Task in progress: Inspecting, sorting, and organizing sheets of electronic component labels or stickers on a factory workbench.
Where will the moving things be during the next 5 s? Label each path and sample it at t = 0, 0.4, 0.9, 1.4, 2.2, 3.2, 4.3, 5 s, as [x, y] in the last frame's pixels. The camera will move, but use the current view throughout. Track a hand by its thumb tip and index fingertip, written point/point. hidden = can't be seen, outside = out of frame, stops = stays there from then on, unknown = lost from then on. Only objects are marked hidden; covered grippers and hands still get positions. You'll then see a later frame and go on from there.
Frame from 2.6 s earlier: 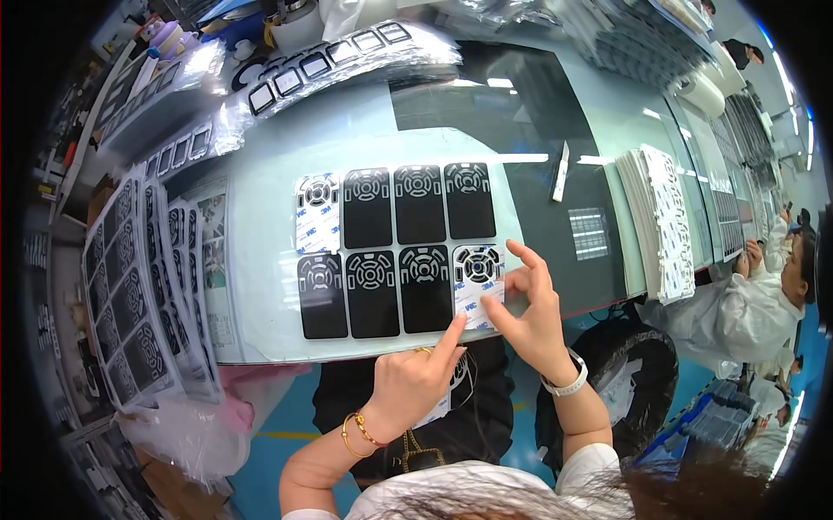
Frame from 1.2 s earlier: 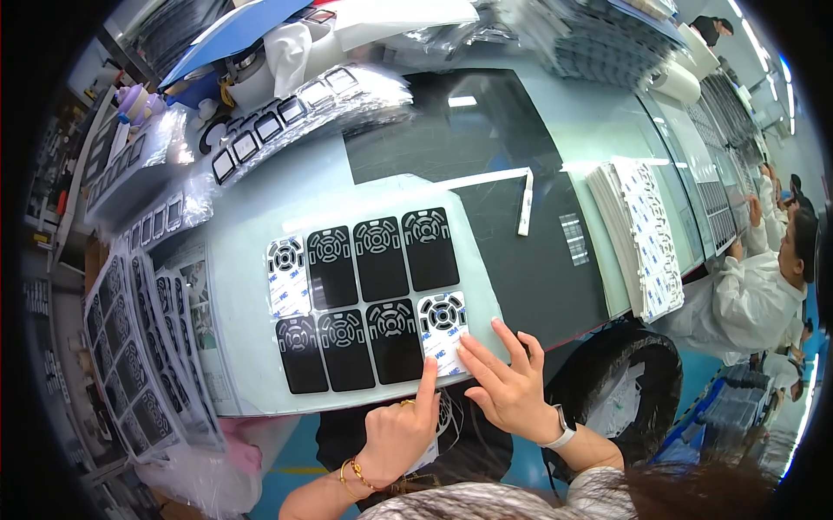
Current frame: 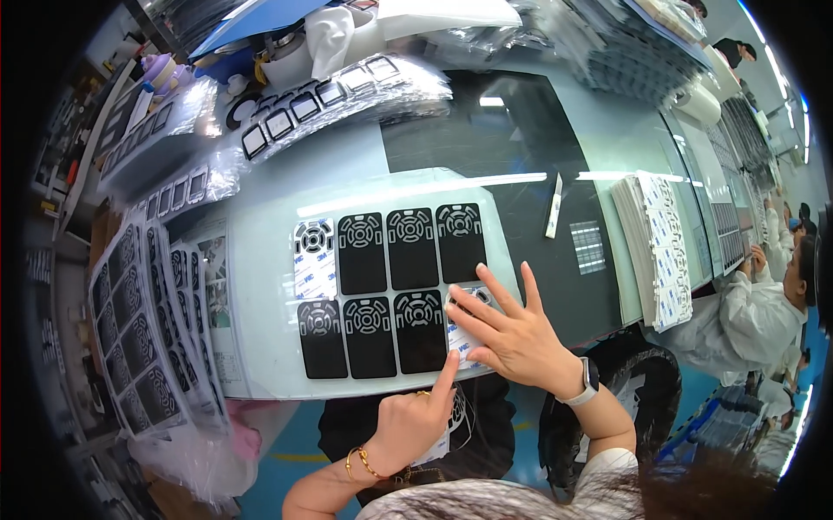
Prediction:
white 3M die-cut adhesive sticker: [442, 432] [445, 454] [447, 453] [437, 449] [448, 420] [454, 462] [436, 328] [429, 328]
white sticker backing liner with cutouts: [457, 413] [463, 444] [460, 457] [447, 453] [423, 427] [417, 428] [416, 439] [415, 416]
left hand: [447, 394]/[452, 355] [452, 419]/[444, 374] [430, 441]/[434, 439] [424, 431]/[428, 428] [425, 433]/[415, 427] [401, 445]/[388, 456] [385, 415]/[394, 411] [388, 401]/[408, 378]
right hand: [466, 357]/[454, 310] [461, 421]/[449, 402] [447, 422]/[441, 417] [447, 428]/[449, 423] [476, 406]/[482, 403] [446, 468]/[450, 451] [436, 351]/[443, 280] [434, 348]/[435, 280]

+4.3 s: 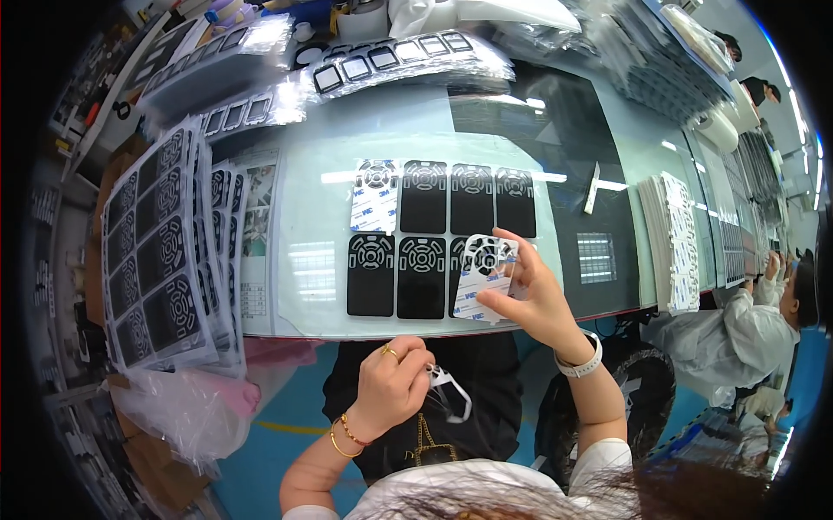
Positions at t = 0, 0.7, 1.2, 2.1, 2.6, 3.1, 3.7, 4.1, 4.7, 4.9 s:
white sticker backing liner with cutouts: [449, 393] [448, 364] [453, 362] [460, 362] [461, 363] [459, 363] stops
left hand: [419, 365]/[430, 360] [423, 351]/[450, 325] [424, 350]/[452, 320] [434, 348]/[462, 317] [429, 348]/[455, 309] [440, 345]/[451, 294] stops
right hand: [483, 299]/[495, 234] [478, 299]/[486, 234] [476, 300]/[490, 231] [475, 301]/[493, 229] [477, 291]/[503, 223] [478, 285]/[505, 220] [479, 286]/[505, 220] [480, 287]/[510, 218] [505, 319]/[505, 278] [491, 320]/[491, 275]

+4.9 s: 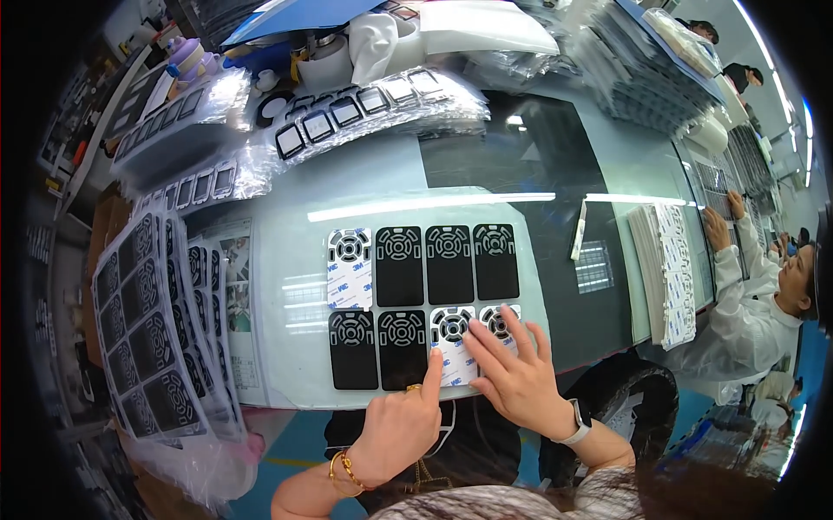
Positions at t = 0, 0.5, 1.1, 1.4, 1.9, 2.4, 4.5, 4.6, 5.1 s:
white sticker backing liner with cutouts: [442, 426] [450, 424] [616, 440] [622, 467] [622, 467] hidden hidden hidden hidden
strip of white 3M stickers: [675, 273] [675, 273] [675, 273] [675, 273] [671, 264] [666, 250] [447, 450] [455, 463] [453, 481]
left hand: [430, 405]/[433, 353] [434, 408]/[439, 364] [335, 377]/[319, 336] [300, 348]/[294, 315] [295, 362]/[291, 328] [328, 347]/[323, 348] [428, 428]/[429, 425] [441, 442]/[441, 437] [442, 458]/[460, 454]
right hand: [477, 380]/[475, 337] [454, 433]/[453, 362] [629, 409]/[633, 406] [616, 395]/[619, 389] [661, 310]/[666, 314] [670, 300]/[670, 307] [524, 409]/[511, 403] [487, 417]/[486, 416] [478, 431]/[477, 440]

